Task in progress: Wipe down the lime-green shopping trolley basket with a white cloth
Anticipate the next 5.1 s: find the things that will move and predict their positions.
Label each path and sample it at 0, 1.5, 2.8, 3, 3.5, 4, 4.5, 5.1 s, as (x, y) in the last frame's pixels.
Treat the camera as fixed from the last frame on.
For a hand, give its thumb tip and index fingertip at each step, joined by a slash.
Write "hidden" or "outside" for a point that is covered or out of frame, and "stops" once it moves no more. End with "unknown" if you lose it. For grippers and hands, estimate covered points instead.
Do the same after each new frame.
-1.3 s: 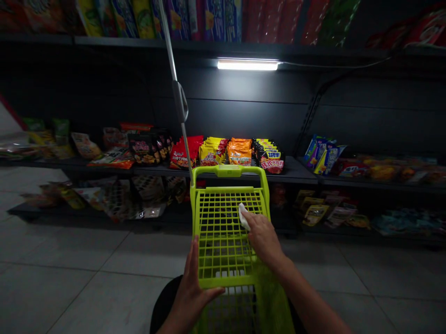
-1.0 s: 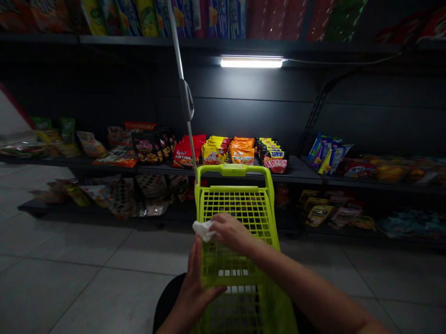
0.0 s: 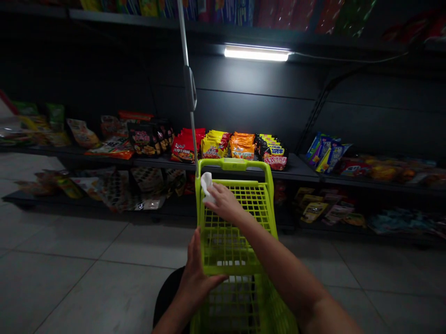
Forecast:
white cloth: (208, 186) (264, 211) (235, 189) (258, 189) (238, 197) (204, 213) (242, 202) (252, 213)
left hand: (222, 269)/(195, 231) (222, 268)/(204, 230) (220, 266)/(197, 229) (223, 267)/(199, 229) (221, 267)/(197, 230) (223, 267)/(200, 230) stops
right hand: (208, 206)/(206, 195) (258, 202)/(260, 196) (241, 194)/(234, 190) (259, 192)/(254, 188) (243, 201)/(237, 198) (209, 220)/(202, 211) (246, 208)/(241, 203) (258, 216)/(254, 215)

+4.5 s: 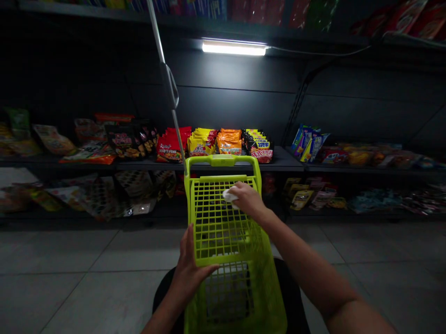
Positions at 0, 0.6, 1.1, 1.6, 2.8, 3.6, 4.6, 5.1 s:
white cloth: (230, 196) (240, 205) (194, 216) (229, 211) (221, 228) (225, 219) (222, 298) (218, 312)
right hand: (234, 201)/(229, 197) (246, 208)/(242, 207) (198, 222)/(194, 218) (234, 219)/(229, 214) (235, 206)/(231, 206) (240, 195)/(238, 197) (236, 269)/(233, 272) (228, 328)/(226, 331)

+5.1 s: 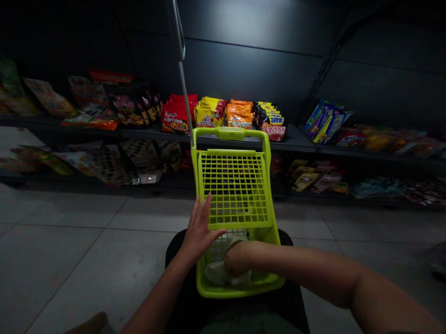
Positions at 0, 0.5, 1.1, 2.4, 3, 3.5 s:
white cloth: (224, 265) (239, 193) (240, 192) (233, 187) (225, 216) (232, 209)
left hand: (221, 228)/(209, 196) (221, 227)/(210, 196) (221, 225)/(210, 196) (222, 225)/(211, 196) (217, 227)/(217, 204) (221, 227)/(212, 201)
right hand: (233, 278)/(231, 279) (263, 177)/(259, 172) (252, 202)/(245, 193) (241, 199)/(234, 190) (218, 207)/(217, 201) (233, 207)/(222, 197)

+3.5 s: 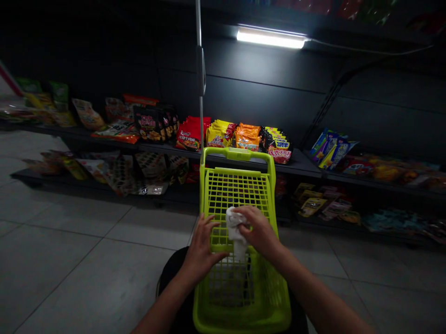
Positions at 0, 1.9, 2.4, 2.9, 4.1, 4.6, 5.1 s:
white cloth: (237, 230) (262, 230) (232, 221) (215, 203) (255, 192) (245, 189) (212, 175)
left hand: (224, 249)/(217, 220) (225, 249)/(205, 212) (226, 246)/(205, 212) (227, 244)/(202, 211) (226, 248)/(225, 245) stops
right hand: (238, 228)/(228, 217) (266, 235)/(261, 234) (238, 228)/(232, 221) (220, 207)/(216, 203) (255, 195)/(252, 192) (246, 193)/(244, 190) (215, 180)/(213, 181)

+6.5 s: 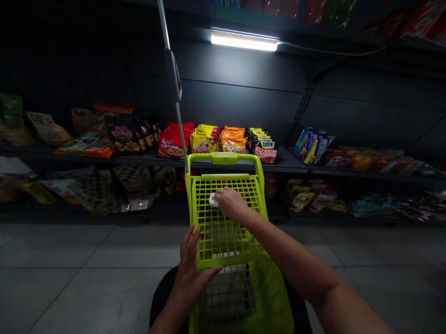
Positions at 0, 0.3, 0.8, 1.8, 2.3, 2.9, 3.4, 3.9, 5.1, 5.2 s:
white cloth: (214, 199) (226, 265) (225, 230) (235, 229) (241, 273) (244, 232) (245, 190) (251, 198) (269, 257) (262, 229)
right hand: (219, 204)/(217, 204) (232, 257)/(226, 259) (229, 235)/(229, 237) (241, 225)/(233, 225) (247, 271)/(243, 273) (248, 237)/(244, 238) (248, 193)/(243, 192) (260, 207)/(253, 206) (273, 255)/(270, 259) (266, 226)/(262, 228)

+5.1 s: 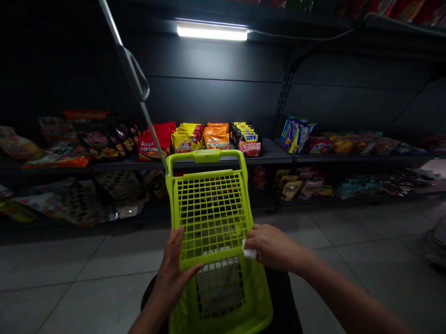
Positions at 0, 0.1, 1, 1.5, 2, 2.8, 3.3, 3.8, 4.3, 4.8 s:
lime-green shopping trolley: (214, 238) (214, 238) (213, 233) (216, 235) (210, 237) (197, 226) (191, 239) (198, 231) (197, 232) (197, 240)
white cloth: (249, 249) (242, 223) (190, 176) (240, 166) (248, 248) (244, 305) (232, 328) (249, 216) (232, 238) (238, 248)
left hand: (198, 258)/(182, 231) (198, 258)/(182, 230) (195, 257)/(188, 231) (190, 257)/(201, 239) (184, 248)/(193, 233) (170, 242)/(182, 226) (159, 252)/(174, 239) (177, 234)/(184, 220) (173, 231)/(178, 217) (235, 233)/(231, 219)
right hand: (253, 246)/(250, 250) (246, 219)/(243, 222) (195, 179)/(190, 178) (243, 170)/(237, 169) (252, 248)/(244, 249) (242, 316)/(235, 303) outside/(222, 330) (244, 226)/(244, 214) (235, 244)/(231, 233) (234, 252)/(232, 242)

